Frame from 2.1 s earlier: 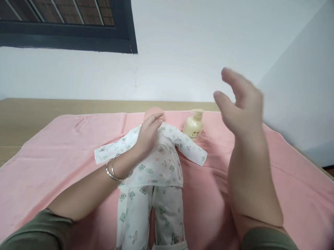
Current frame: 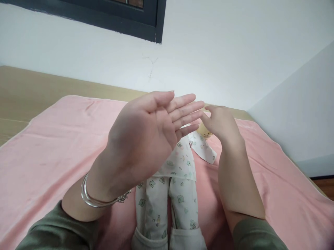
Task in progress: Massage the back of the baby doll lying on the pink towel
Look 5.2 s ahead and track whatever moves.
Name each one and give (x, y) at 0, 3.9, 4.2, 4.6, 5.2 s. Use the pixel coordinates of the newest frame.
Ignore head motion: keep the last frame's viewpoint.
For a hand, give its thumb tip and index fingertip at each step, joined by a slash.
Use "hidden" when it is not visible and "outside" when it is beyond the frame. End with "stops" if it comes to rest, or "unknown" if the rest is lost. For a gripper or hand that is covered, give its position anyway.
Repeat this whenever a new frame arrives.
left hand: (162, 94)/(186, 90) (146, 118)/(171, 97) (153, 114)/(154, 101) (163, 127)/(164, 117) (162, 127)/(165, 118)
right hand: (203, 111)/(203, 108) (136, 221)/(137, 154) (170, 142)/(157, 122) (172, 125)/(171, 116) (172, 127)/(173, 116)

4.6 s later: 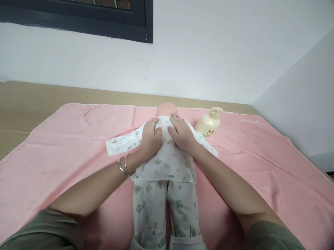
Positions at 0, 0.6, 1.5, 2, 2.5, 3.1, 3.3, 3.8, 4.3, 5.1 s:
right hand: (168, 126)/(168, 116) (168, 127)/(169, 116) (176, 156)/(161, 129) unknown

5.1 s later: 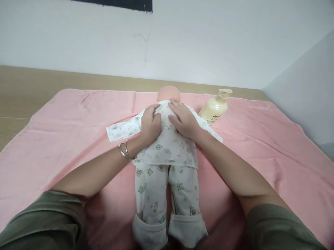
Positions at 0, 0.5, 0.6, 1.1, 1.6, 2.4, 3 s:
left hand: (157, 115)/(160, 105) (159, 115)/(163, 106) (163, 116)/(164, 104) (168, 117)/(169, 109) (161, 109)/(165, 106) (165, 114)/(168, 109) (162, 111)/(167, 109)
right hand: (168, 116)/(165, 104) (170, 116)/(164, 105) (174, 111)/(170, 102) (173, 112)/(169, 104) (165, 126)/(161, 111) (171, 118)/(167, 106) (168, 120)/(163, 108)

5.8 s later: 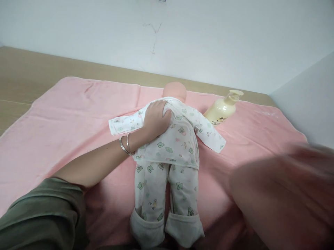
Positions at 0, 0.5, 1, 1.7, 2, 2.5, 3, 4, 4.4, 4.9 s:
left hand: (167, 109)/(169, 106) (174, 117)/(176, 108) (168, 110)/(170, 105) (172, 114)/(174, 112) (170, 111)/(171, 111) (170, 113)/(173, 112) (170, 110)/(171, 104) (169, 109)/(170, 112) (169, 110)/(168, 113) (171, 112)/(171, 110)

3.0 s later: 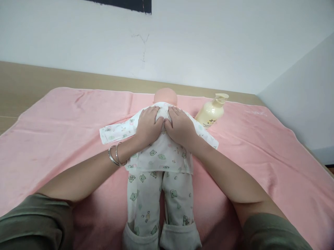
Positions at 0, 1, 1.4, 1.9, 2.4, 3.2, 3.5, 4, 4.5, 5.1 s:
left hand: (160, 115)/(161, 109) (159, 115)/(161, 117) (159, 115)/(159, 118) (161, 118)/(161, 115) (162, 119)/(161, 123) (160, 114)/(159, 111) (160, 115)/(160, 111) stops
right hand: (167, 117)/(166, 109) (167, 118)/(167, 112) (167, 119)/(166, 112) (167, 117)/(167, 113) (167, 114)/(168, 107) (167, 115)/(167, 109) (167, 116)/(167, 110) (167, 123)/(164, 109) (167, 120)/(163, 112) (172, 117)/(165, 102)

